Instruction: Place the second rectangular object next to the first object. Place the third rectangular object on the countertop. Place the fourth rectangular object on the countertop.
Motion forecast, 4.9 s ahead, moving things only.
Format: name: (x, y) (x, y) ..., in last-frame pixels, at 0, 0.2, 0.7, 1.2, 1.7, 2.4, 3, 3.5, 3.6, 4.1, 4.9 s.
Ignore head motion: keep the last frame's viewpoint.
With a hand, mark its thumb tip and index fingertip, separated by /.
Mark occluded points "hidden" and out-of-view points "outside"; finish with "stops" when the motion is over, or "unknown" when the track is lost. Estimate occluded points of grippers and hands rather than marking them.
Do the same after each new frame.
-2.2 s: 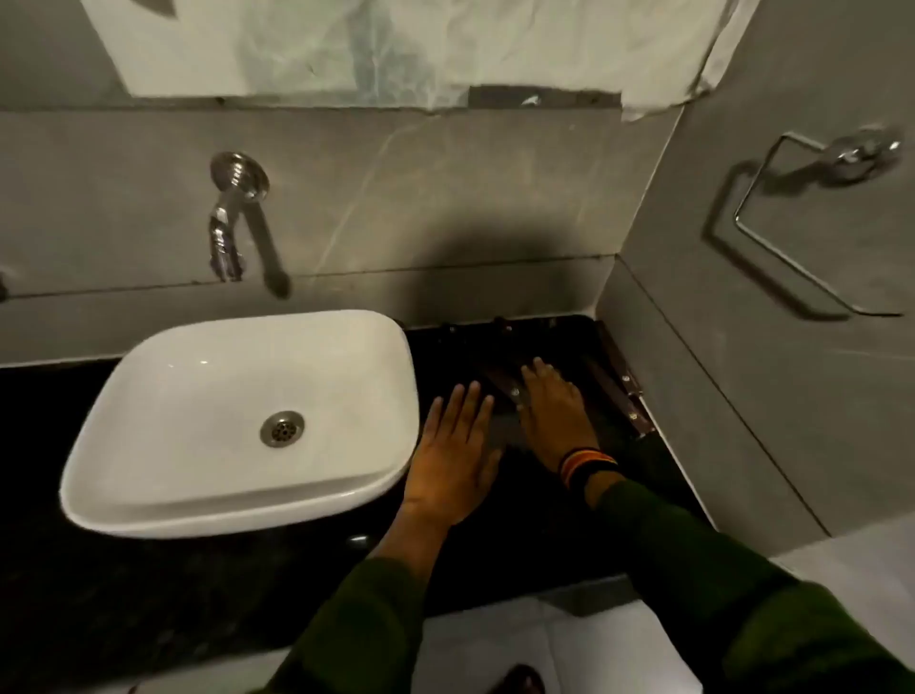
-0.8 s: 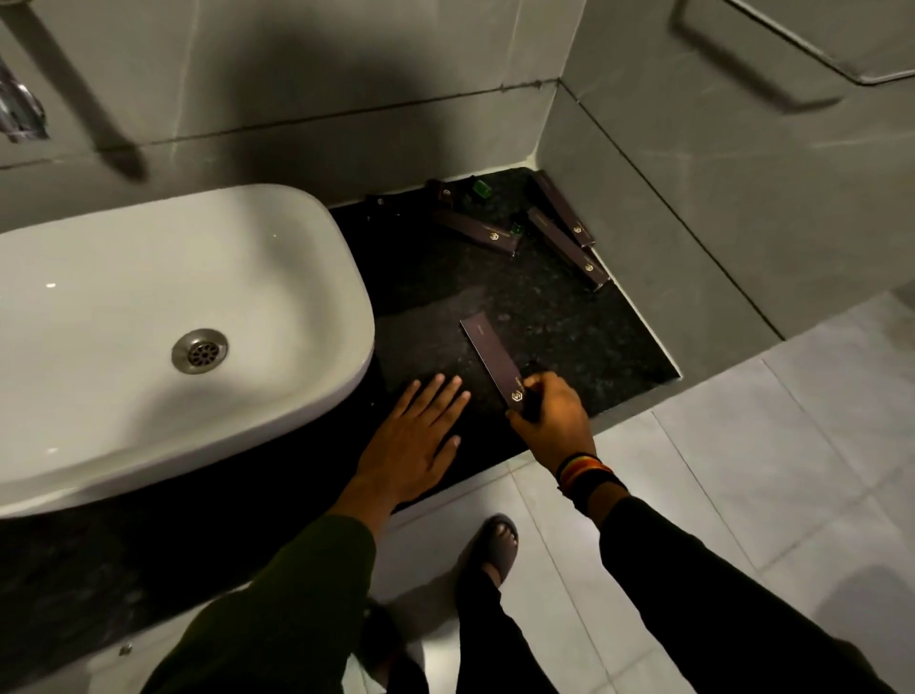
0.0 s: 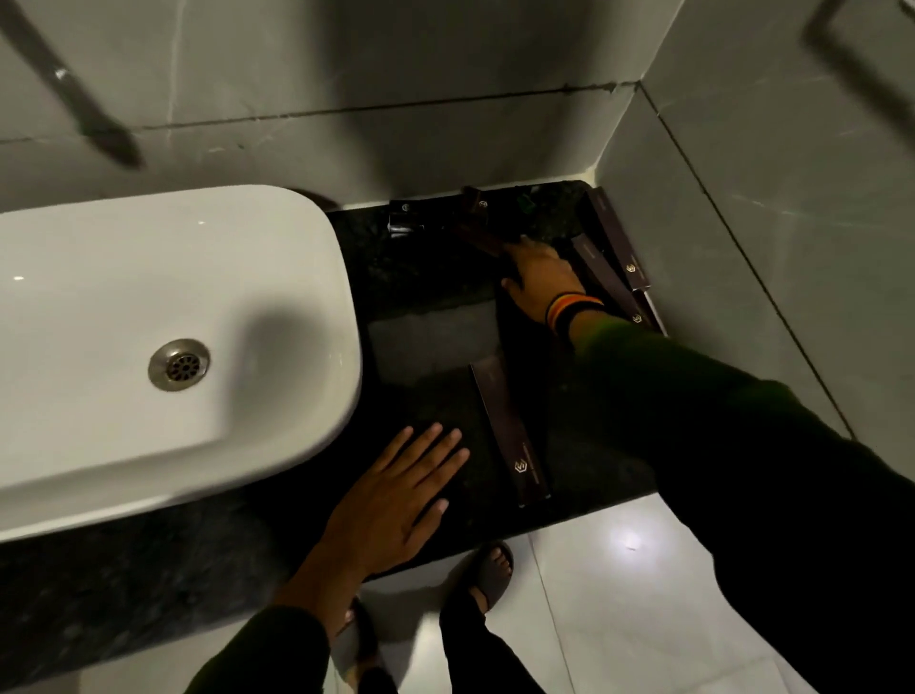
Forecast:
long brown box: (483, 242) (485, 256) (535, 388) (542, 411) (549, 418) stops
long brown box: (608, 279) (608, 279) (608, 279) (608, 279) (597, 264) (583, 381) (593, 407) stops
long brown box: (618, 239) (618, 239) (618, 239) (618, 239) (618, 239) (618, 239) (617, 236) (611, 260) (612, 275) (617, 367) (634, 402)
right hand: (508, 283)/(511, 248) (505, 287)/(516, 258) (538, 432)/(561, 409) (561, 415)/(589, 395) (592, 317)/(620, 289) (580, 425)/(603, 404) (621, 299)/(636, 276) (610, 308)/(635, 288) (610, 329)/(636, 309) (622, 431)/(652, 406) (607, 322)/(625, 299)

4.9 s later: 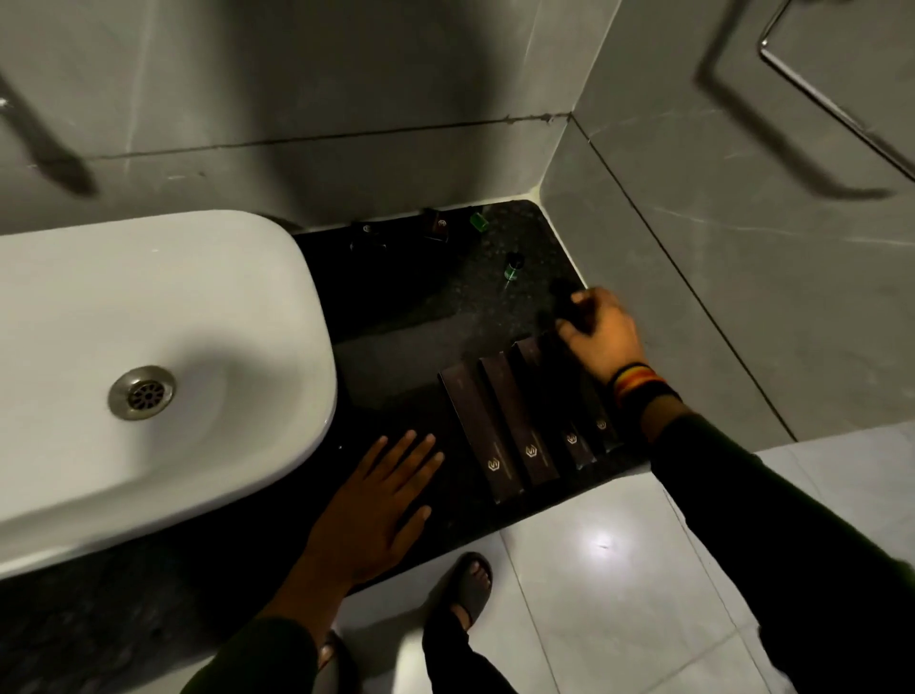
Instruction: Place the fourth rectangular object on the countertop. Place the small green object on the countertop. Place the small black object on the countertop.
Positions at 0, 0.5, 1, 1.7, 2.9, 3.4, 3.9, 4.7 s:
small green bottle: (510, 270) (518, 267) (542, 300) (534, 312) (534, 312) hidden hidden hidden
small green bottle: (479, 222) (479, 222) (479, 222) (470, 210) (506, 326) stops
small dark box: (436, 227) (436, 227) (436, 227) (436, 227) (436, 227) (429, 222) (466, 306) (474, 330)
right hand: (561, 326)/(575, 305) (513, 280)/(516, 269) (529, 312)/(544, 298) (469, 221)/(474, 209) (464, 240)/(469, 222) (413, 231)/(435, 211) (475, 326)/(450, 284) (459, 313)/(443, 273)

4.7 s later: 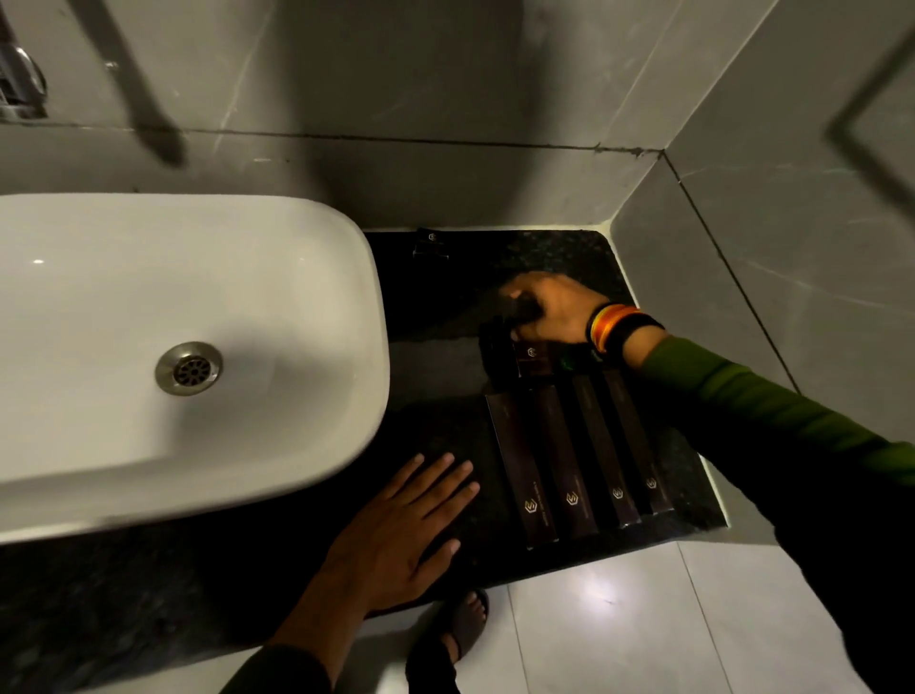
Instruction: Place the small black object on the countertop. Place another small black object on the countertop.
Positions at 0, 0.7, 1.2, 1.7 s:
small dark box: (430, 246) (431, 258) (475, 346) (482, 361)
right hand: (518, 338)/(506, 293) (437, 284)/(427, 251) (477, 374)/(466, 330) (485, 390)/(483, 351)

